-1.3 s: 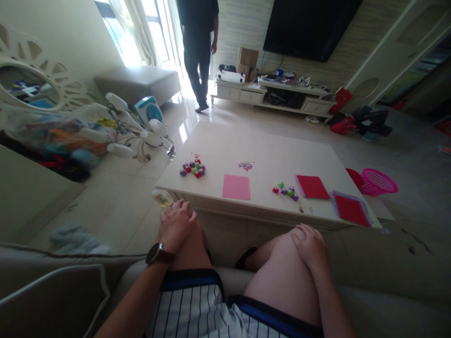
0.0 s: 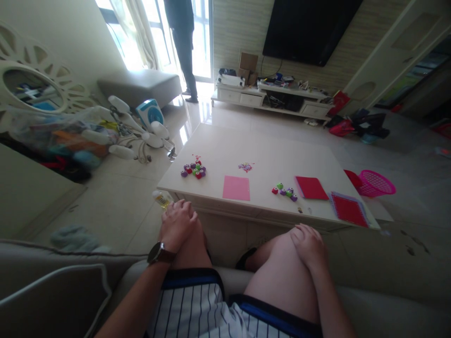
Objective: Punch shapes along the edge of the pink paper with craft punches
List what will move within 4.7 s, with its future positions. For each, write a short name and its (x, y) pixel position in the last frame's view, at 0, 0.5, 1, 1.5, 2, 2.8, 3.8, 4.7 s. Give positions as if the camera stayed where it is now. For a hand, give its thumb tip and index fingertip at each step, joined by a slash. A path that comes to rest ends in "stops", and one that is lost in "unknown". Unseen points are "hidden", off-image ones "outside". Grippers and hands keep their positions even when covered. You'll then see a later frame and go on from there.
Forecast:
purple craft punch: hidden hidden hidden hidden (202, 172) (238, 178) (255, 189) (255, 189)
left hand: (193, 212)/(191, 205) (190, 219)/(185, 204) (224, 249)/(225, 241) (233, 170)/(235, 171) (202, 171)/(203, 170) (241, 179)/(236, 175) (234, 188)/(234, 182) (236, 184)/(239, 180)
right hand: (295, 232)/(295, 227) (298, 237)/(300, 227) (278, 239)/(272, 233) (251, 186)/(250, 185) (253, 193)/(250, 194) (251, 187)/(249, 182) (257, 191)/(254, 190) (256, 190)/(254, 190)

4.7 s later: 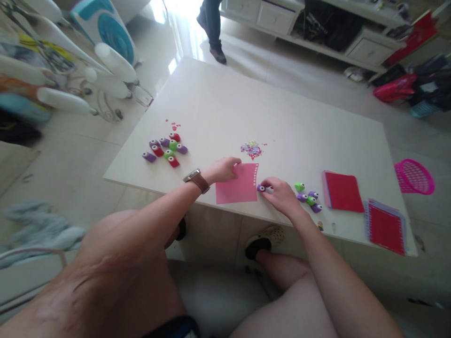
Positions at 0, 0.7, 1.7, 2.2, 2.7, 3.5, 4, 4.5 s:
purple craft punch: (261, 189) (263, 187) (258, 191) (261, 195) (257, 194) (256, 194) (258, 194) (270, 194)
left hand: (235, 176)/(240, 169) (236, 176)/(241, 169) (240, 179)/(247, 165) (247, 197)/(244, 188) (247, 196)/(245, 188) (261, 191)/(246, 187) (254, 190)/(243, 187) (246, 195)/(242, 189)
right hand: (263, 190)/(261, 190) (264, 189)/(261, 187) (260, 193)/(257, 192) (263, 198)/(259, 197) (257, 198)/(255, 193) (255, 195)/(264, 195) (259, 194)/(266, 195) (272, 196)/(269, 194)

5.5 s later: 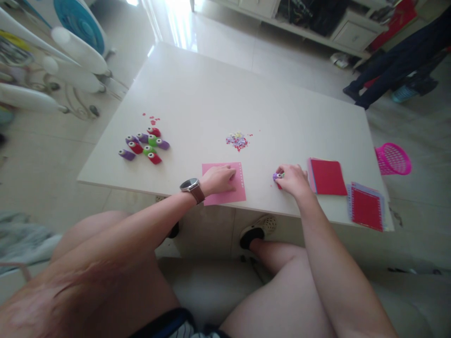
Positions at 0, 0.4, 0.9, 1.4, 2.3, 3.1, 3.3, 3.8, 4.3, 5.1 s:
purple craft punch: (163, 144) (163, 144) (163, 144) (163, 144) (163, 144) (163, 144) (176, 149) (209, 161) (244, 175) (253, 179)
left hand: (233, 188)/(231, 182) (234, 188)/(230, 182) (234, 188)/(230, 182) (234, 188)/(230, 182) (234, 188)/(231, 182) (204, 150)/(204, 146) (185, 149)/(185, 145) (190, 159)/(195, 152) (249, 174)/(246, 166) (220, 176)/(221, 166)
right hand: (278, 177)/(275, 175) (271, 183)/(272, 175) (274, 177)/(268, 178) (274, 178)/(265, 177) (272, 175)/(261, 165) (259, 179)/(251, 177) (259, 177)/(251, 175) (260, 176)/(253, 175) (242, 181)/(238, 173) (257, 183)/(252, 181)

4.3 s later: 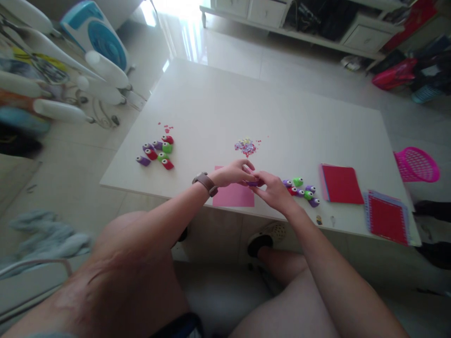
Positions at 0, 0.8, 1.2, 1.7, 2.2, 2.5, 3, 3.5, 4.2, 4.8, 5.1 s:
purple craft punch: (253, 181) (262, 185) (257, 186) (258, 187) (258, 187) (258, 187) (257, 189) (255, 192) (251, 192) stops
left hand: (258, 180)/(255, 172) (229, 181)/(230, 171) (230, 172)/(234, 168) (232, 172)/(236, 167) (232, 172)/(235, 166) (232, 172)/(235, 166) (232, 171)/(236, 166) (240, 184)/(238, 179) (242, 192)/(240, 185) (255, 193)/(240, 186) (258, 190)/(241, 186)
right hand: (251, 187)/(247, 179) (266, 189)/(260, 187) (261, 188)/(259, 187) (261, 189)/(260, 188) (260, 189)/(261, 189) (261, 189)/(261, 188) (261, 191)/(260, 190) (259, 193)/(256, 193) (255, 195)/(250, 194) (250, 192)/(254, 188) (251, 192)/(258, 192)

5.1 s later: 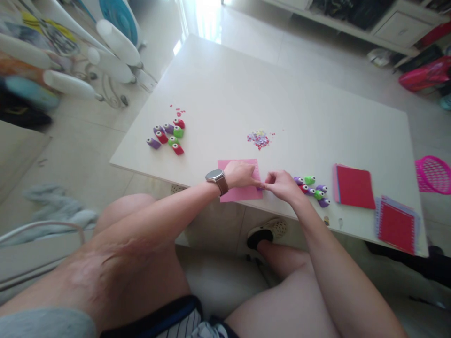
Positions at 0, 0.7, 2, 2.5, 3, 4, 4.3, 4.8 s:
purple craft punch: (260, 186) (268, 184) hidden hidden (293, 183) hidden hidden hidden
left hand: (268, 184)/(250, 179) (251, 188)/(248, 177) (250, 188)/(248, 178) (251, 178)/(251, 170) (251, 164)/(258, 162) (252, 159)/(253, 150) (250, 160)/(252, 153) (243, 157)/(244, 152)
right hand: (260, 186)/(266, 187) (268, 185)/(270, 179) (277, 173)/(273, 167) (270, 178)/(266, 176) (267, 187)/(256, 184) (271, 184)/(265, 184) (284, 183)/(282, 181) (285, 182)/(284, 184)

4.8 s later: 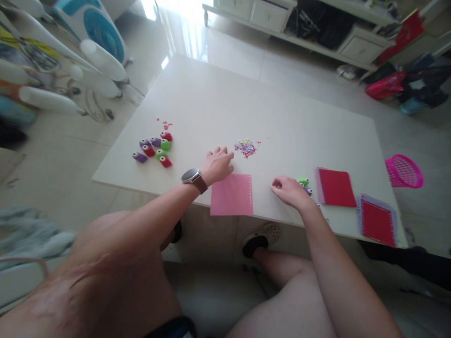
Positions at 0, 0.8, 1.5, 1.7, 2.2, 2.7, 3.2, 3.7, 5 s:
pink paper sheet: (232, 194) (232, 194) (232, 194) (232, 194) (232, 194) (232, 195) (227, 193) (230, 179) (231, 179)
green craft punch: (166, 146) (166, 146) (201, 156) (213, 160) (246, 170) (266, 172) (260, 177) (255, 180) (254, 182)
left hand: (231, 166)/(233, 160) (225, 157)/(224, 150) (197, 154)/(192, 143) (194, 155)/(195, 149) (249, 170)/(247, 163) (240, 181)/(245, 171) (230, 180)/(233, 175) (231, 164)/(238, 163) (231, 163)/(239, 160)
right hand: (274, 187)/(272, 189) (268, 184)/(267, 180) (268, 186)/(266, 182) (268, 185)/(266, 182) (251, 183)/(250, 171) (261, 175)/(259, 169) (259, 180)/(258, 177) (259, 184)/(255, 182) (259, 186)/(255, 183)

